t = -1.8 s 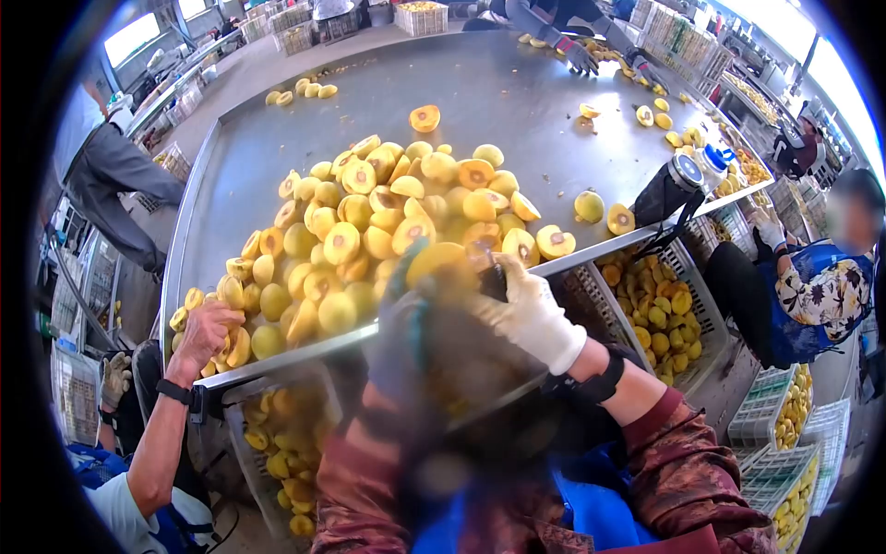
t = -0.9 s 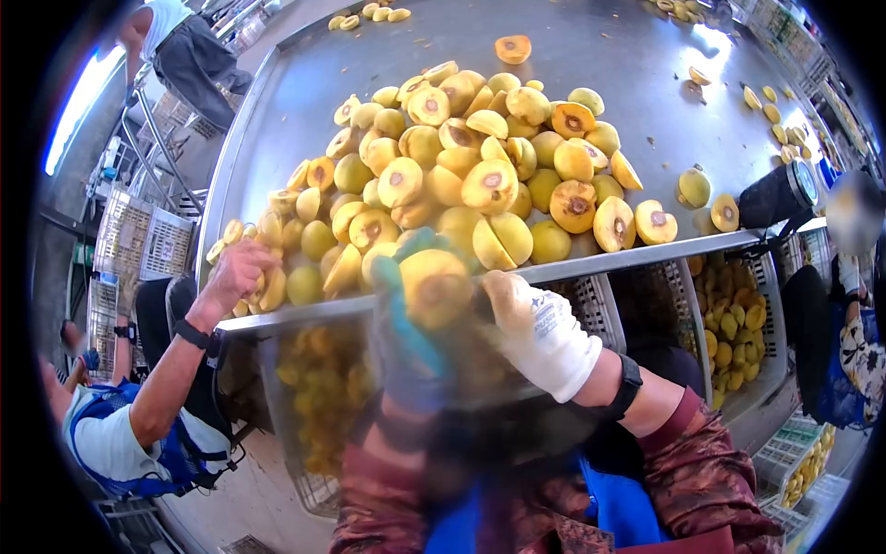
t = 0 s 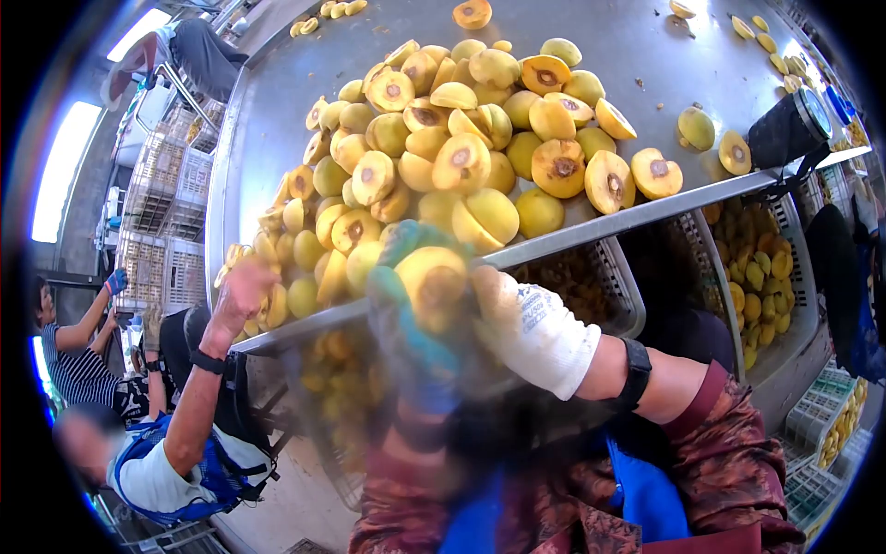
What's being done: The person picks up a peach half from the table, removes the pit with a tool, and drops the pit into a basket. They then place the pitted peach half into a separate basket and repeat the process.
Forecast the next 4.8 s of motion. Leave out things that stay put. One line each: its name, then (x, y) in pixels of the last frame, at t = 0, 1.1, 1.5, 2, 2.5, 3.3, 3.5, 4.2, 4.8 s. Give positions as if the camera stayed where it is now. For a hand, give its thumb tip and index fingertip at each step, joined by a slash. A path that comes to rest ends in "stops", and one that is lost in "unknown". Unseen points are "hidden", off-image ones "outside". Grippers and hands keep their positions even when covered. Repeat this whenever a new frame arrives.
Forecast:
black-handled pitting tool: (468, 302) (482, 328) (486, 330) (471, 352) (473, 360) (504, 362) (504, 354) (512, 337) (508, 335)
yellow peach half: (432, 287) (463, 283) (437, 291) (445, 289) (453, 294) (478, 312) (478, 306) (405, 331) (338, 377)
left hand: (395, 279)/(409, 232) (474, 286)/(453, 251) (456, 284)/(435, 251) (479, 287)/(455, 251) (489, 313)/(469, 272) (484, 301)/(512, 271) (459, 280)/(505, 253) (315, 306)/(406, 264) (317, 365)/(304, 339)
right hand: (476, 313)/(480, 304) (480, 364)/(476, 315) (470, 370)/(467, 330) (468, 396)/(455, 364) (462, 393)/(452, 377) (496, 398)/(523, 397) (489, 395)/(505, 394) (523, 353)/(523, 334) (559, 337)/(551, 329)

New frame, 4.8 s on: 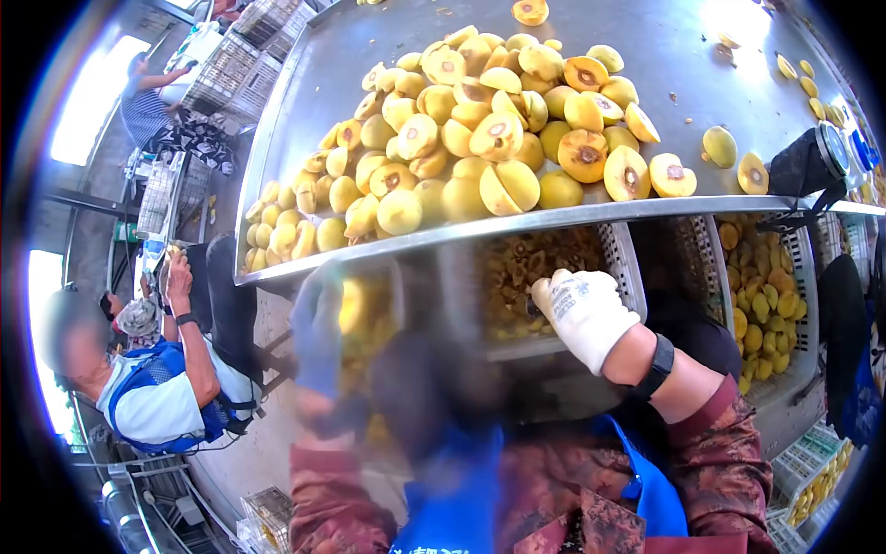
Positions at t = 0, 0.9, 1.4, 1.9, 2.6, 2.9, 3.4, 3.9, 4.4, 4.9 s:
black-handled pitting tool: (510, 287) (504, 278) (522, 257) (506, 258) (488, 286) (481, 298) (494, 302) (509, 306) (528, 287) (542, 274)
yellow peach half: (399, 212) (383, 207) (480, 235) (484, 238) (483, 252) (489, 260) (491, 260) (500, 264) hidden hidden
left hand: (333, 286)/(325, 265) (338, 180)/(397, 162) (442, 196)/(492, 186) (455, 208)/(491, 196) (451, 226)/(483, 209) (470, 227)/(492, 221) (503, 248)/(515, 234) (487, 252)/(528, 242) (328, 269)/(311, 253) (536, 126)/(508, 106)
right hand: (558, 306)/(552, 298) (489, 303)/(494, 267) (515, 276)/(528, 251) (506, 275)/(515, 264) (487, 310)/(495, 287) (486, 321)/(490, 294) (490, 332)/(502, 317) (509, 342)/(520, 353) (562, 302)/(558, 294) (538, 296)/(544, 271)

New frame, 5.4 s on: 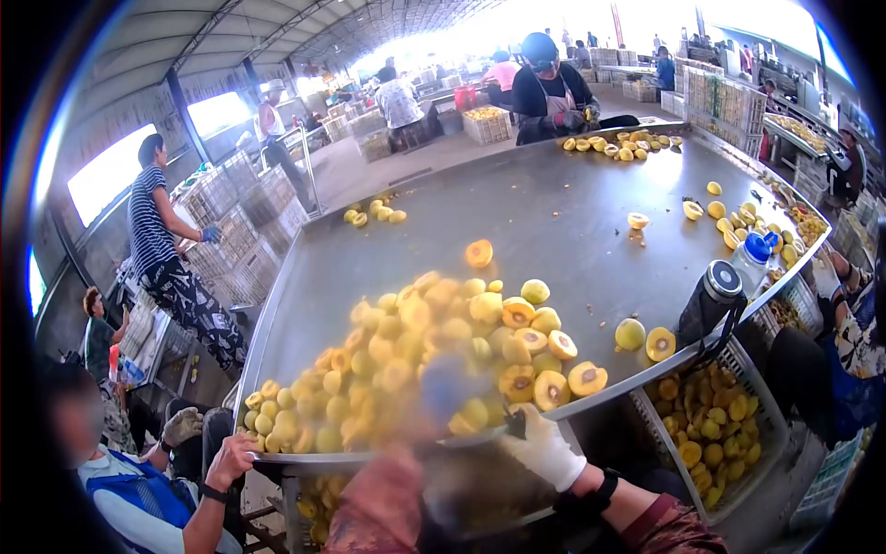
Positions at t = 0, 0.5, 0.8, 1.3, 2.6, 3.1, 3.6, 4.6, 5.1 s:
black-handled pitting tool: (515, 424) (497, 419) (505, 408) (516, 391) hidden (459, 450) (450, 460) (451, 468) (459, 473)
yellow peach half: hidden hidden hidden (453, 428) (442, 433) (438, 440) (433, 443) (441, 444) (453, 447)
left hand: (490, 382)/(466, 340) (502, 432)/(499, 405) (454, 424)/(464, 416) (420, 407)/(449, 395) (452, 435)/(440, 412) (407, 429)/(429, 407) (416, 437)/(427, 414) (435, 439)/(440, 419) (445, 441)/(453, 421)
right hand: (496, 437)/(505, 410) (480, 437)/(496, 398) (485, 416)/(500, 389) (486, 408)/(498, 385) (458, 458)/(458, 443) (452, 459)/(460, 447) (448, 467)/(451, 460) (448, 488)/(449, 474) (451, 493)/(455, 483)

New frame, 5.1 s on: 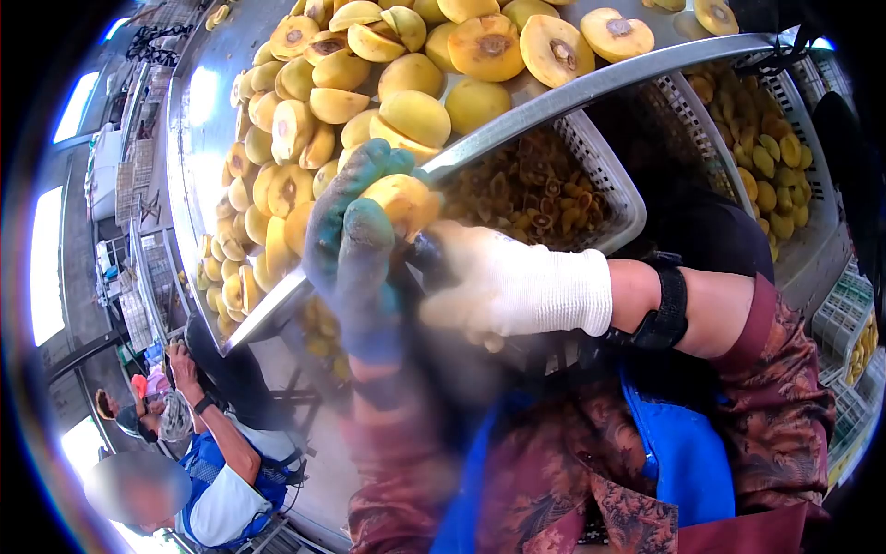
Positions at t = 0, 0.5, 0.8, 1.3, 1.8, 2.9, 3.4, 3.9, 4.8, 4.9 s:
black-handled pitting tool: (426, 258) (434, 251) (443, 266) (447, 286) (455, 299) (427, 337) (413, 363) (425, 294) (545, 248) (546, 255)
yellow peach half: (400, 206) (404, 201) (404, 213) (408, 221) (423, 238) (372, 252) (366, 264) (390, 211) (292, 419) (337, 435)
left hand: (354, 214)/(370, 157) (378, 201)/(382, 145) (416, 209)/(398, 157) (420, 232)/(403, 173) (456, 243)/(440, 189) (341, 291)/(413, 151) (336, 305)/(407, 152) (295, 214)/(371, 120) (260, 427)/(266, 393) (317, 436)/(319, 418)
right hand: (424, 312)/(429, 277) (426, 311)/(432, 282) (432, 327)/(434, 305) (439, 335)/(428, 294) (449, 343)/(447, 289) (428, 409)/(439, 382) (414, 443)/(434, 411) (408, 355)/(420, 316) (553, 257)/(537, 234) (550, 268)/(531, 236)

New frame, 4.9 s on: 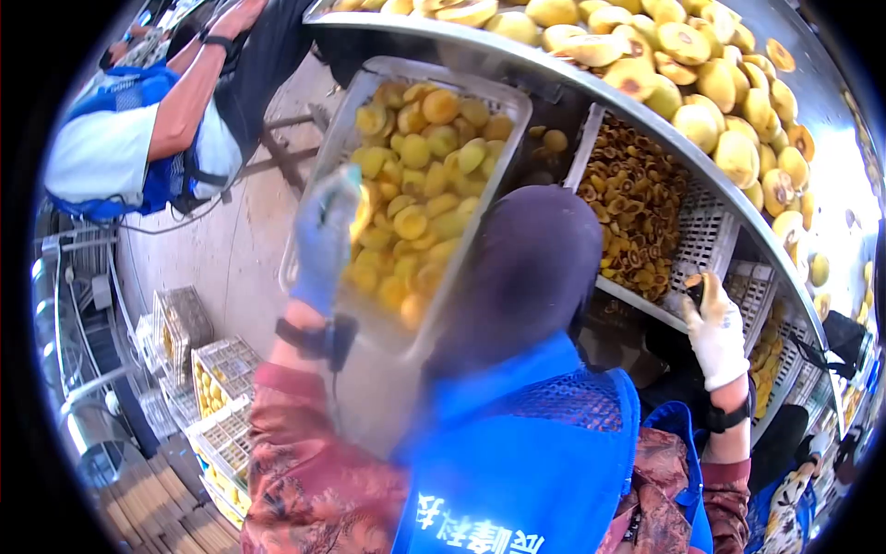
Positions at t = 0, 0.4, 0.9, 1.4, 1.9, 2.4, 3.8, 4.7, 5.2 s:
black-handled pitting tool: (696, 292) (686, 295) (678, 284) (668, 302) (639, 267) (654, 258) hidden hidden hidden
yellow peach half: (738, 158) (738, 158) (738, 158) (738, 158) (738, 158) (738, 158) (740, 165) (747, 159) (791, 199)
left hand: (342, 187)/(357, 173) (389, 313)/(389, 293) (401, 293)/(401, 288) (339, 247)/(334, 224) (340, 267)/(335, 266) (364, 188)/(352, 174) (764, 202)/(764, 161) (765, 201)/(780, 152) (824, 189)/(813, 188)
right hand: (689, 300)/(701, 274) (674, 305)/(691, 269) (667, 294)/(682, 261) (659, 314)/(677, 280) (628, 278)/(638, 244) (648, 276)/(660, 231) (804, 243)/(810, 226) (818, 242)/(808, 236) (834, 243)/(827, 229)

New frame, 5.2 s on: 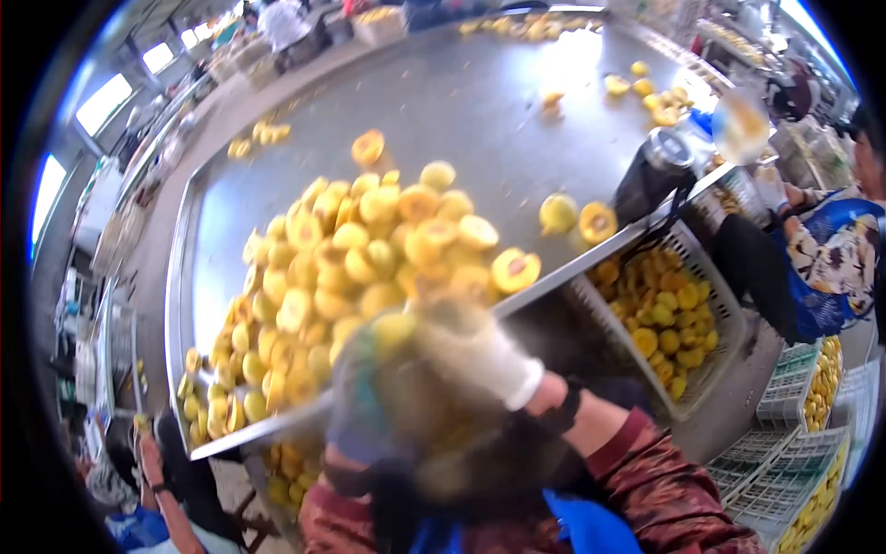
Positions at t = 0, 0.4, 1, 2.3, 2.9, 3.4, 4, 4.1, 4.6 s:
black-handled pitting tool: hidden (440, 330) (426, 369) (427, 390) (427, 401) (426, 412) (429, 415) (429, 416) (419, 422)
yellow peach half: (395, 332) (394, 347) (401, 357) (406, 362) (419, 366) (424, 381) (425, 384) (425, 385) (406, 371)
left hand: (357, 336)/(380, 315) (347, 329)/(382, 315) (353, 336)/(394, 325) (378, 351)/(406, 328) (403, 359)/(415, 334) (420, 360)/(428, 350) (422, 373)/(435, 357) (419, 376)/(435, 357) (362, 352)/(401, 329)
right hand: (413, 330)/(421, 308) (417, 352)/(432, 321) (427, 383)/(431, 365) (415, 419)/(420, 409) (415, 424)/(416, 396) (420, 433)/(425, 419) (421, 447)/(433, 438) (422, 448)/(433, 440) (415, 438)/(418, 413)

